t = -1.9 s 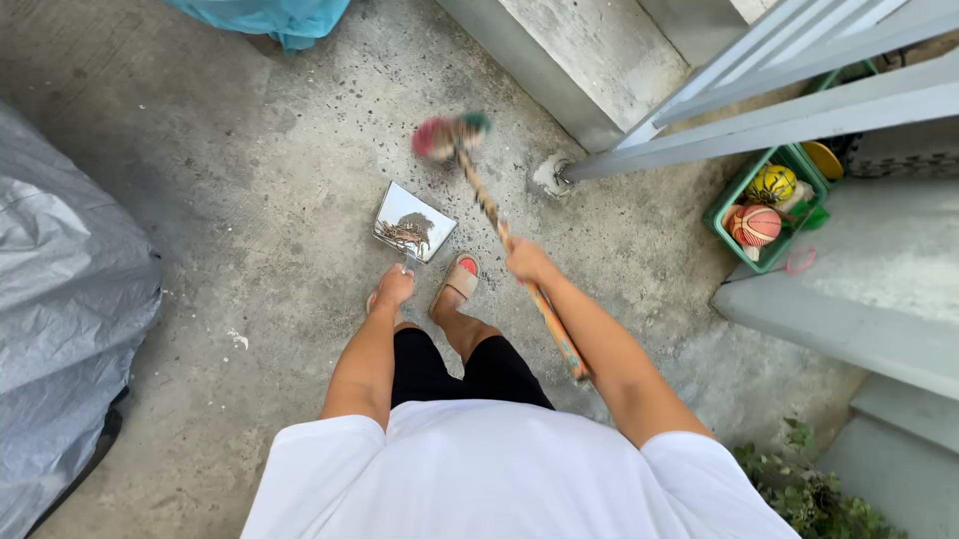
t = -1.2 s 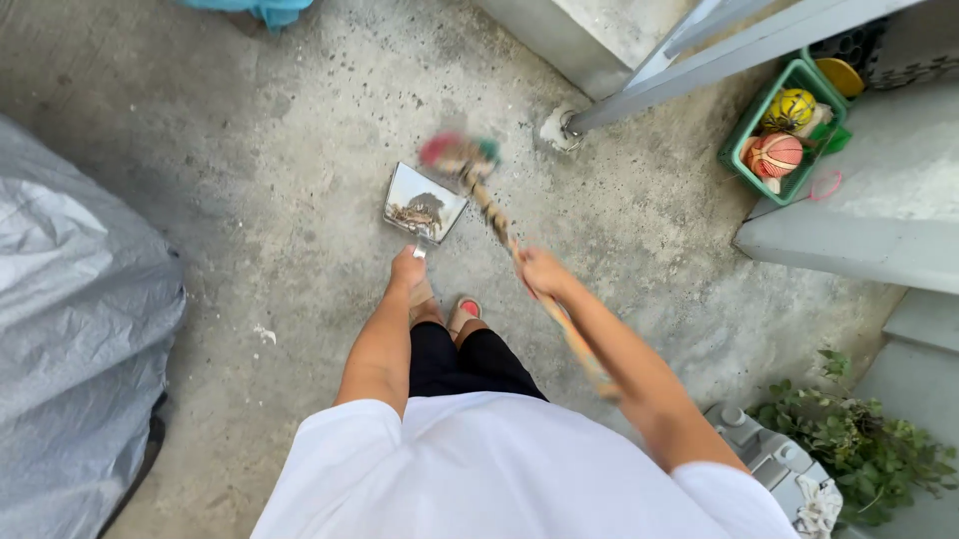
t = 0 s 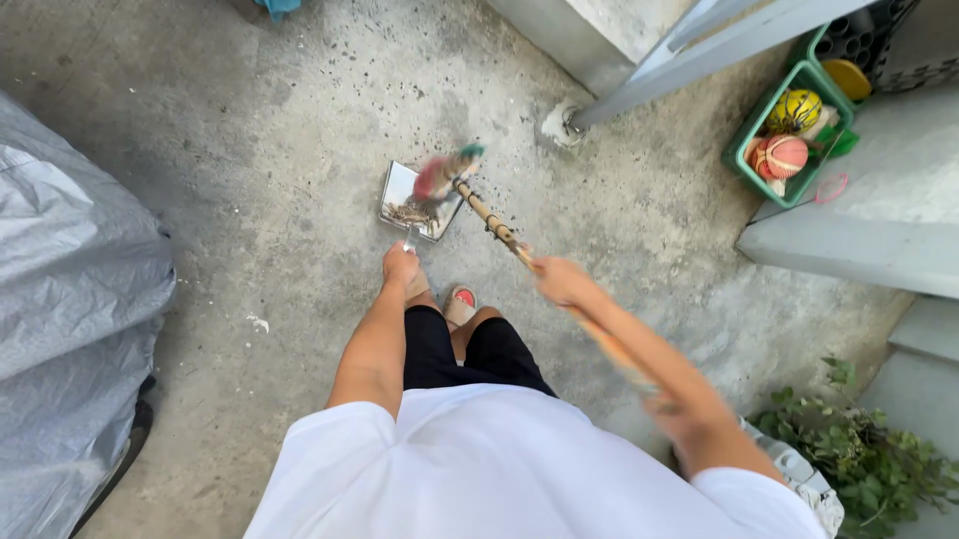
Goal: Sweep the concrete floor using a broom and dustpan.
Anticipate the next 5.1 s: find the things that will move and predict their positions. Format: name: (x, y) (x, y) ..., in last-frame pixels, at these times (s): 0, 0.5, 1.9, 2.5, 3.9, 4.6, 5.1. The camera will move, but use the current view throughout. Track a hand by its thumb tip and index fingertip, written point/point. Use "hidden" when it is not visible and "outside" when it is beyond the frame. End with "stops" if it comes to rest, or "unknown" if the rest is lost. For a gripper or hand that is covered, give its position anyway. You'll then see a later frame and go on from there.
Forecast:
wooden-handled broom with red and green bristles: (506, 237) (503, 238) (503, 332) (486, 357) (541, 335) (518, 284) (515, 303)
long-handled metal dustpan: (417, 210) (413, 219) (390, 274) (382, 292) (420, 271) (398, 257) (393, 259)
left hand: (412, 248)/(408, 247) (402, 260)/(397, 257) (386, 313)/(382, 311) (373, 335)/(372, 330) (418, 315)/(415, 314) (402, 296)/(402, 301) (402, 304)/(392, 304)
right hand: (543, 283)/(532, 262) (529, 275)/(519, 256) (546, 387)/(537, 356) (529, 415)/(517, 384) (582, 385)/(570, 359) (563, 323)/(543, 297) (560, 353)/(548, 325)

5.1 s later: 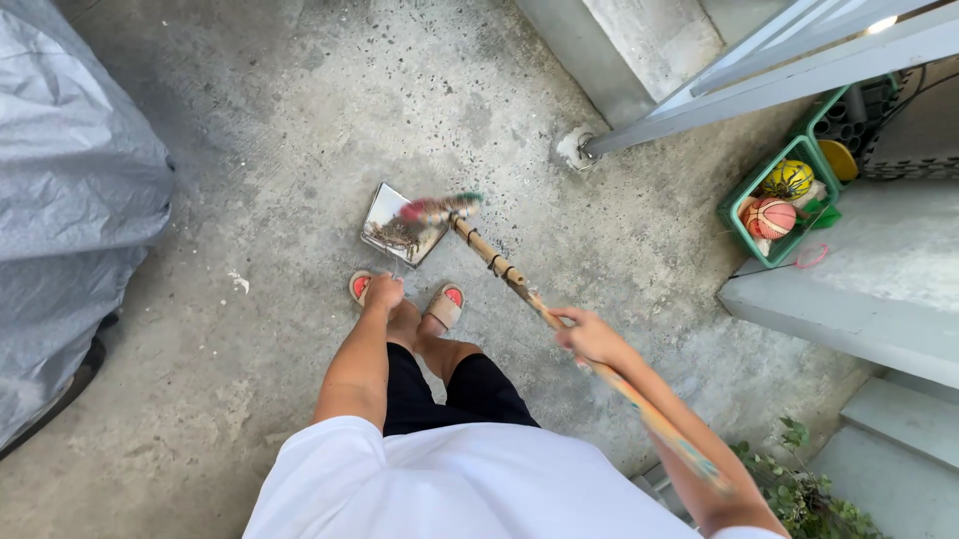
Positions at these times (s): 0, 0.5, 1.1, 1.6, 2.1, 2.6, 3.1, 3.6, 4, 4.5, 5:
wooden-handled broom with red and green bristles: (521, 286) (479, 250) (555, 162) (540, 55) (502, 28) (520, 69) (521, 113) (521, 142) (516, 170) (520, 172) (522, 157)
long-handled metal dustpan: (400, 231) (388, 225) (343, 231) (369, 187) (413, 189) (418, 190) (416, 191) (415, 196) stops
left hand: (400, 276)/(390, 275) (381, 265)/(376, 266) (343, 276)/(347, 289) (388, 239)/(392, 253) (430, 219)/(431, 229) (441, 212)/(432, 217) (453, 221)/(447, 213) (453, 232)/(445, 234) (460, 240)/(446, 238) (455, 251)/(444, 247) (465, 248)/(448, 249)
right hand: (558, 341)/(549, 313) (511, 288)/(500, 268) (610, 210)/(594, 186) (592, 77)/(567, 57) (557, 61)/(532, 39) (597, 86)/(560, 73) (597, 106)/(557, 103) (590, 136)/(561, 132) (560, 179)/(534, 170) (558, 185)/(532, 177) (561, 175)/(534, 165)

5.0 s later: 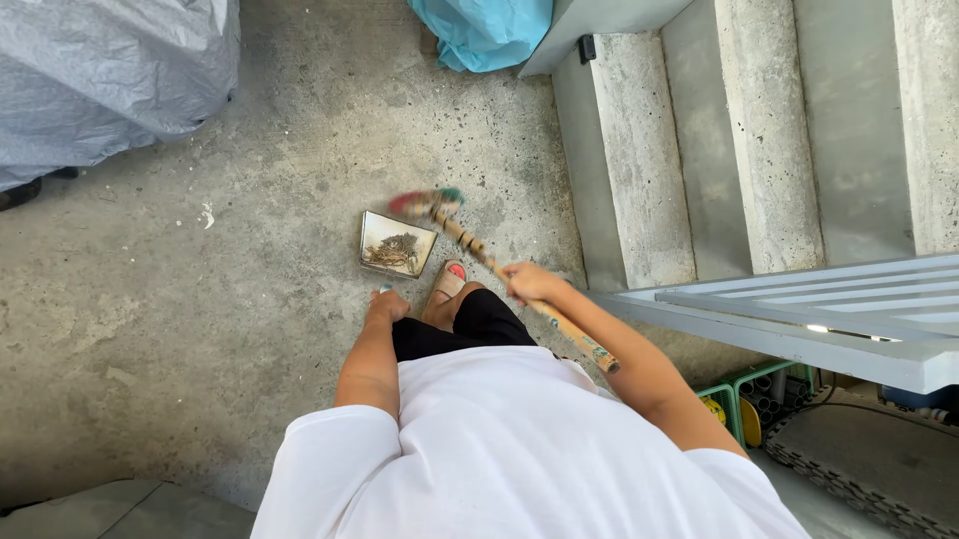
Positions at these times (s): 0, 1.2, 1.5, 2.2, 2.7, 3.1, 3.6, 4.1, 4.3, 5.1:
wooden-handled broom with red and green bristles: (491, 262) (480, 242) (498, 204) (357, 232) (209, 301) (41, 303) outside outside outside outside
long-handled metal dustpan: (396, 247) (387, 249) (374, 241) (234, 266) (81, 324) (21, 341) outside outside outside outside
left hand: (409, 306)/(395, 299) (390, 276)/(379, 280) (375, 285)/(366, 290) (298, 354)/(301, 355) (169, 409)/(182, 408) (68, 415)/(89, 413) outside outside outside outside
right hand: (512, 292)/(497, 274) (525, 300)/(510, 269) (538, 252)/(523, 225) (380, 224)/(372, 225) (230, 277)/(229, 281) (58, 272)/(60, 280) outside outside outside outside

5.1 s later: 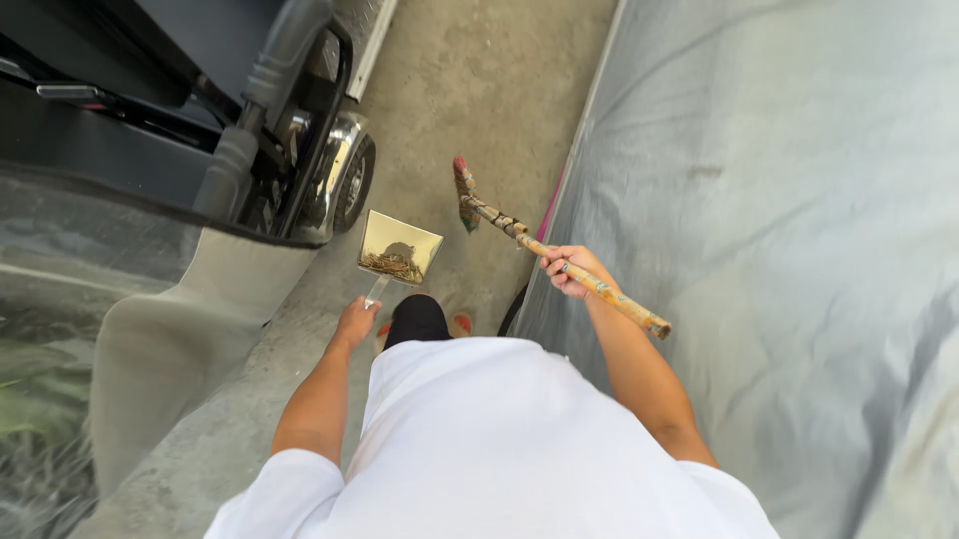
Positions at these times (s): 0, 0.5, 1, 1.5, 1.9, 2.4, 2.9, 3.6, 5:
wooden-handled broom with red and green bristles: (523, 238) (524, 111) (513, 25) outside outside outside outside outside outside
long-handled metal dustpan: (397, 252) (412, 182) (415, 140) (411, 162) stops
left hand: (379, 302)/(372, 309) (407, 207)/(403, 216) (421, 143)/(418, 151) (427, 157)/(416, 167) (446, 83)/(422, 86) outside outside outside outside
right hand: (549, 251)/(539, 247) (550, 131)/(540, 127) (544, 57)/(534, 43) outside outside outside outside outside outside

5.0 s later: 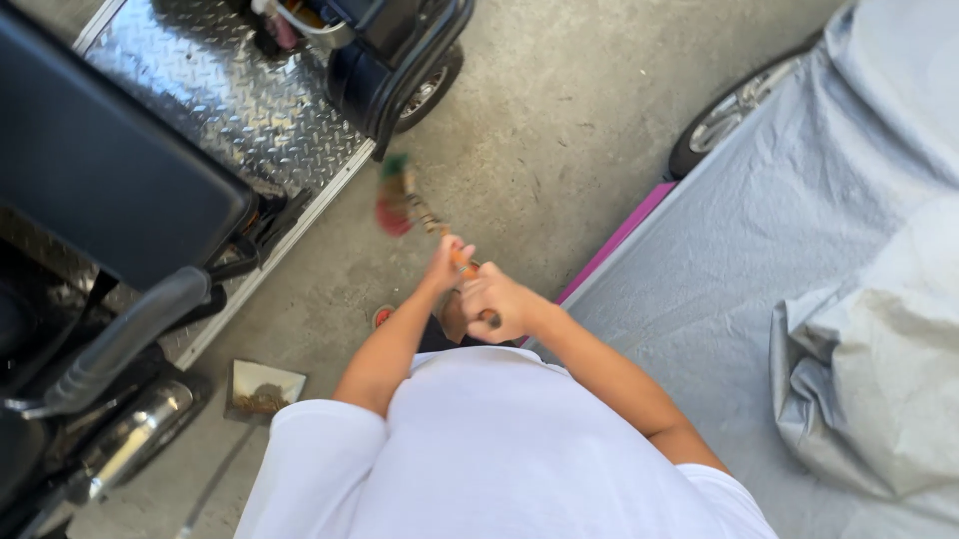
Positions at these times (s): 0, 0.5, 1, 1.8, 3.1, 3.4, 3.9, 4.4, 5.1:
wooden-handled broom with red and green bristles: (444, 237) (509, 247) (458, 392) (434, 352) (456, 438) (523, 318) (519, 281) (534, 160) (543, 307)
left hand: (473, 250)/(460, 247) (520, 276)/(506, 267) (445, 388)/(445, 384) (416, 341)/(423, 329) (433, 420)/(445, 412) (489, 314)/(501, 306) (489, 304)/(490, 292) (509, 198)/(507, 189) (522, 320)/(520, 319)
right hand: (478, 331)/(493, 322) (474, 355)/(506, 369) (374, 424)/(387, 457) (377, 411)/(369, 434) (416, 419)/(410, 434) (466, 299)/(465, 316) (456, 280)/(456, 299) (501, 171)/(498, 190) (536, 251)/(534, 270)

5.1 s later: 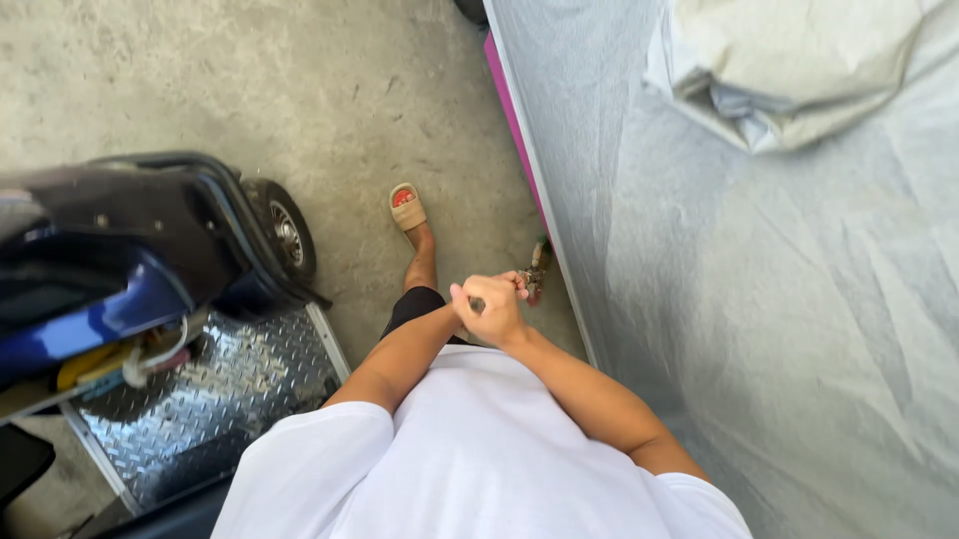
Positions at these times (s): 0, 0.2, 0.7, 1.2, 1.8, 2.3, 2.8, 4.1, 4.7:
wooden-handled broom with red and green bristles: (514, 284) (486, 186) outside outside outside (390, 144) (360, 279) (363, 293) (329, 164)
left hand: (520, 292)/(519, 293) (475, 192)/(490, 202) (360, 52)/(358, 44) (412, 32)/(410, 32) (364, 35)/(357, 47) (426, 160)/(418, 164) (414, 242)/(406, 255) (399, 257)/(395, 267) (389, 150)/(381, 159)
right hand: (453, 289)/(469, 300) (428, 163)/(442, 178) (271, 37)/(300, 49) (307, 25)/(334, 36) (289, 57)/(321, 60) (377, 202)/(402, 202) (403, 245)/(427, 236) (369, 235)/(400, 239) (380, 175)/(406, 184)

